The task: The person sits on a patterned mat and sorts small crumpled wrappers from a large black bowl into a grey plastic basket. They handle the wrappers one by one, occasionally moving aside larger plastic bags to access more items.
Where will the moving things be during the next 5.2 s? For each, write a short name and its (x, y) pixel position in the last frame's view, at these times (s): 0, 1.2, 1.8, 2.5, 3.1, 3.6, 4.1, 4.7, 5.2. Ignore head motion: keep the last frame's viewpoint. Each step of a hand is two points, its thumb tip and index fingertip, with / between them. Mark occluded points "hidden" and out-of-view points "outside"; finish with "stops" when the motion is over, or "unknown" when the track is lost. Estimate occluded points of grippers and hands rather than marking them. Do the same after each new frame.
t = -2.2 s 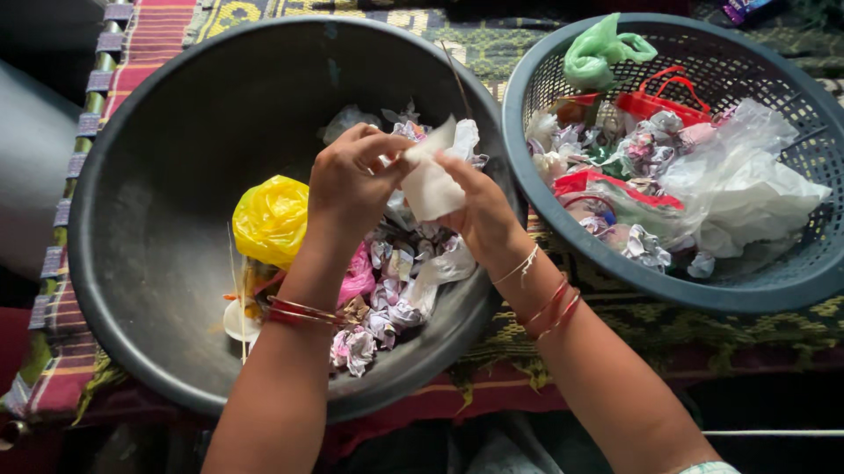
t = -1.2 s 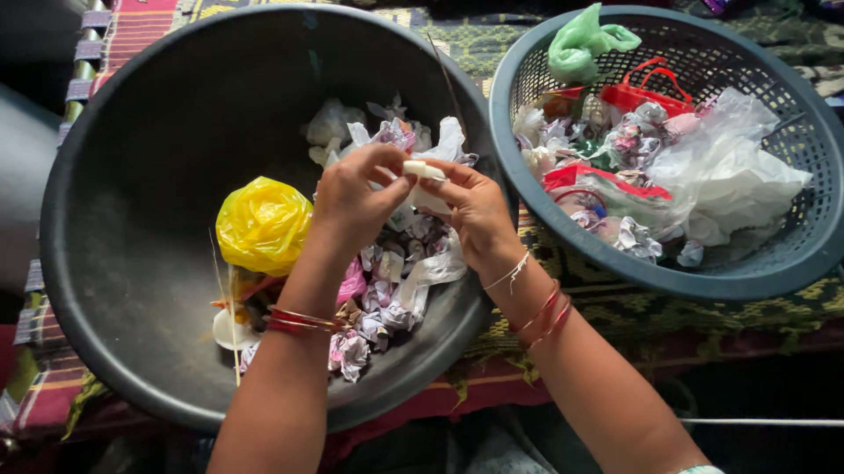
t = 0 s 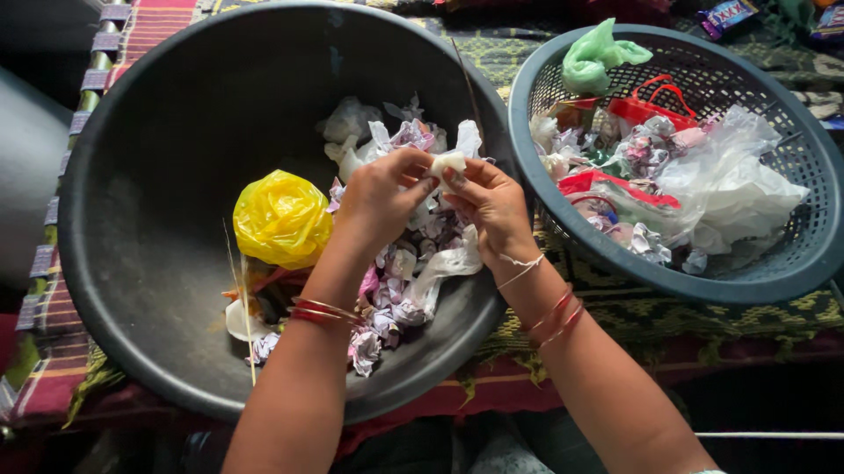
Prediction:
small white paper wrapper: (447, 167) (421, 180) (422, 172) hidden hidden hidden hidden hidden hidden
grey plastic basket: (678, 163) (678, 163) (678, 163) (671, 149) (665, 159) stops
white plastic bag with green print: hidden hidden hidden hidden (407, 187) (406, 183) (400, 174) (410, 137) (447, 160)
left hand: (433, 180)/(430, 164) (418, 176)/(415, 162) (430, 183)/(431, 156) (434, 184)/(420, 167) (392, 171)/(391, 165) (392, 189)/(395, 151) (393, 185)/(388, 156) (398, 129)/(398, 121) (396, 162)/(404, 138)
right hand: (450, 171)/(446, 161) (434, 181)/(429, 166) (434, 180)/(429, 159) (677, 236)/(665, 221) (674, 260)/(685, 253) (685, 212)/(674, 205) (445, 188)/(440, 176) (430, 207)/(428, 203) (479, 170)/(463, 165)

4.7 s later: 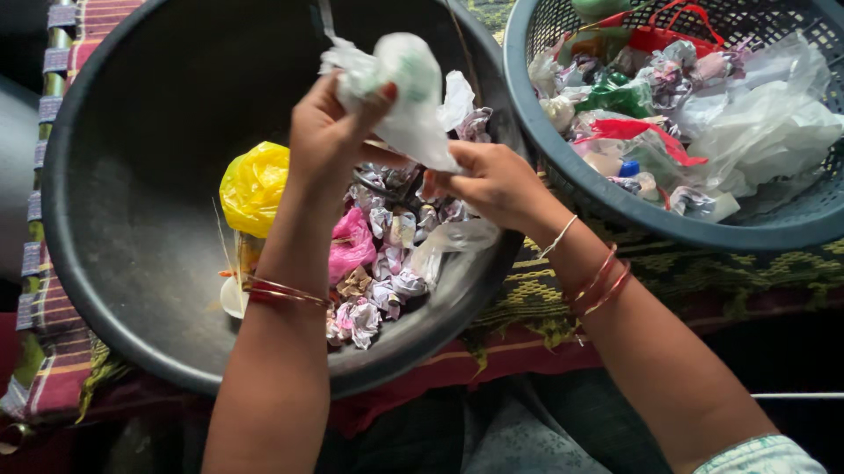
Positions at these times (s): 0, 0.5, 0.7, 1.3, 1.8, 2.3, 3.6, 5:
white plastic bag with green print: (400, 99) (443, 123) (450, 127) (448, 141) (434, 121) (442, 135) (447, 130) (443, 145)
left hand: (383, 90)/(385, 81) (388, 129)/(394, 101) (411, 162)/(421, 153) (417, 165)/(435, 151) (411, 117)/(421, 104) (409, 139)/(409, 118) (428, 132)/(425, 108) (439, 160)/(445, 122)
right hand: (427, 178)/(426, 173) (480, 132)/(462, 128) (474, 128)/(465, 118) (462, 145)/(458, 125) (455, 162)/(447, 142) (482, 151)/(464, 122) (451, 161)/(439, 171) (442, 177)/(436, 105)

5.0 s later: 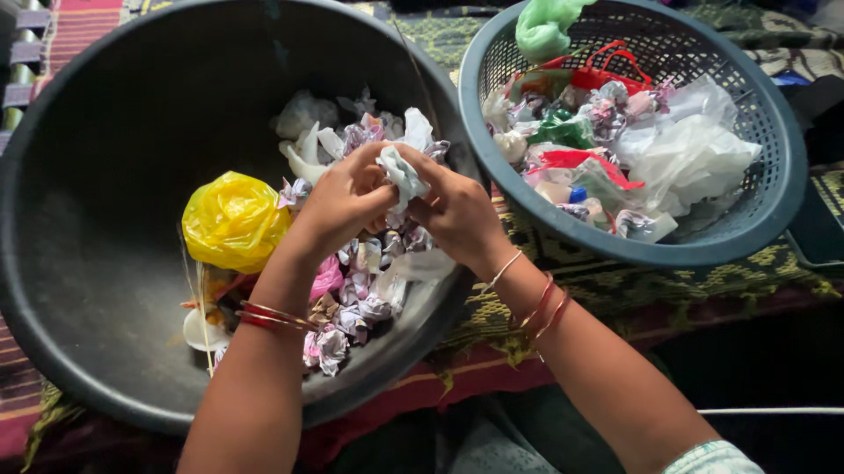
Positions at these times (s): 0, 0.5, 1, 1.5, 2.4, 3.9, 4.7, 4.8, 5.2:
white plastic bag with green print: (401, 175) (512, 153) hidden hidden hidden hidden hidden hidden hidden
left hand: (398, 189)/(403, 155) (373, 181)/(372, 165) (374, 212)/(359, 187) (372, 225)/(359, 201) (354, 240)/(358, 218) (369, 170)/(385, 153) (381, 182)/(391, 176) (382, 179)/(394, 173) (390, 174)/(403, 180)
right hand: (402, 204)/(393, 140) (522, 162)/(498, 137) (602, 156)/(606, 114) (587, 201)/(589, 183) (406, 205)/(399, 188) (408, 180)/(397, 148) (393, 207)/(385, 153) (393, 203)/(386, 151) (405, 198)/(389, 153)

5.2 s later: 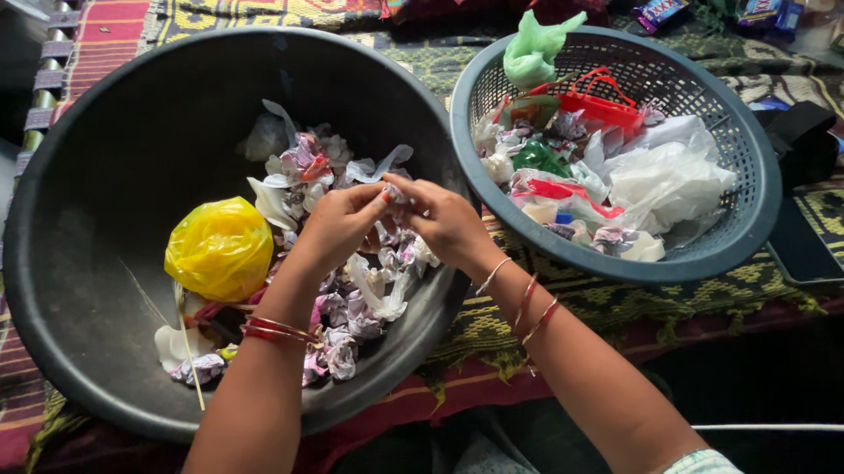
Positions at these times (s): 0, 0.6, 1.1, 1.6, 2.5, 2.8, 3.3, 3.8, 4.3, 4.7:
crumpled white and purple paper wrapper: (394, 195) (403, 190) (392, 192) (395, 191) (553, 134) (534, 149) stops
thin translucent white plastic strip: (378, 292) (378, 292) (378, 292) (378, 292) (378, 292) (378, 292) (376, 269) (367, 249) (384, 206) (400, 194)
left hand: (388, 194)/(401, 200) (404, 202)/(411, 176) (389, 198)/(402, 192) (386, 200)/(382, 196) (367, 187)/(361, 190) (371, 197)/(359, 198) (360, 218)/(361, 214) (383, 204)/(387, 195) (377, 200)/(378, 188) (395, 222)/(396, 220)
right hand: (402, 217)/(387, 174) (418, 209)/(399, 182) (405, 204)/(389, 172) (410, 209)/(394, 177) (570, 145)/(514, 133) (484, 160)/(449, 148) (393, 214)/(385, 193) (394, 217)/(388, 208) (387, 218)/(388, 229) (402, 209)/(390, 194)

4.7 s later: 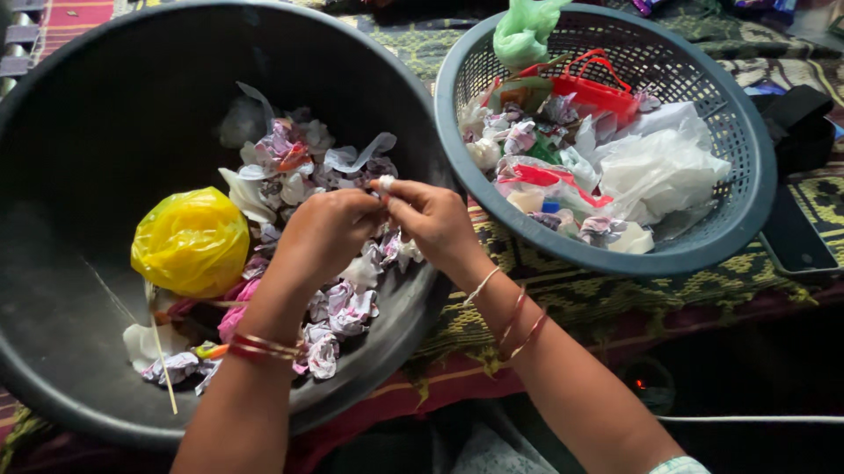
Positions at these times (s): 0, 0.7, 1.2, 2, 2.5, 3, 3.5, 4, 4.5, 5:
thin translucent white plastic strip: (385, 186) (380, 202) (389, 196) (393, 182) (387, 188) (403, 172) (384, 197) (396, 186) (398, 169) (381, 204)
left hand: (382, 214)/(383, 211) (373, 211)/(371, 200) (377, 202)/(383, 188) (377, 201)/(379, 192) (373, 195)/(379, 183) (393, 209)/(393, 204) (367, 194)/(369, 184) (379, 195)/(382, 185) (387, 197)/(385, 194) (394, 213)/(395, 177)
right hand: (390, 201)/(376, 184) (379, 224)/(375, 226) (391, 205)/(378, 215) (394, 181)/(377, 204) (403, 190)/(381, 201) (406, 184)/(379, 177) (368, 208)/(384, 231) (405, 197)/(380, 198) (396, 188)/(378, 174) (393, 190)/(376, 220)

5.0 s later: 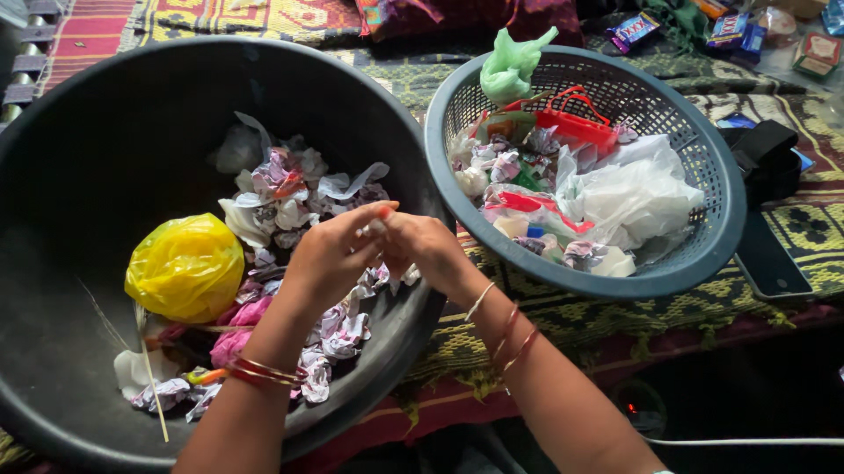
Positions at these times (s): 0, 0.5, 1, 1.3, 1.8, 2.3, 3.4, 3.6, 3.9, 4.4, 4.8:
thin translucent white plastic strip: (376, 228) (384, 229) (370, 225) (366, 226) (368, 227) (337, 194) hidden hidden hidden hidden hidden
crumpled white wrapper: hidden hidden hidden hidden hidden hidden (257, 214) (257, 214) (257, 214) (289, 195) (307, 192)
left hand: (387, 236)/(388, 202) (387, 243)/(398, 206) (379, 239)/(390, 208) (374, 235)/(382, 217) (370, 235)/(379, 215) (351, 198)/(341, 179) (312, 253)/(290, 210) (306, 261)/(299, 204) (306, 264)/(301, 234) (287, 207)/(278, 179) (298, 195)/(300, 170)
right hand: (387, 214)/(371, 242) (388, 225)/(383, 249) (387, 224)/(378, 245) (385, 230)/(379, 258) (386, 238)/(371, 242) (364, 256)/(360, 247) (360, 278)/(364, 257) (362, 283)/(366, 261) (381, 284)/(383, 278) (383, 276)/(366, 269) (379, 269)/(368, 269)

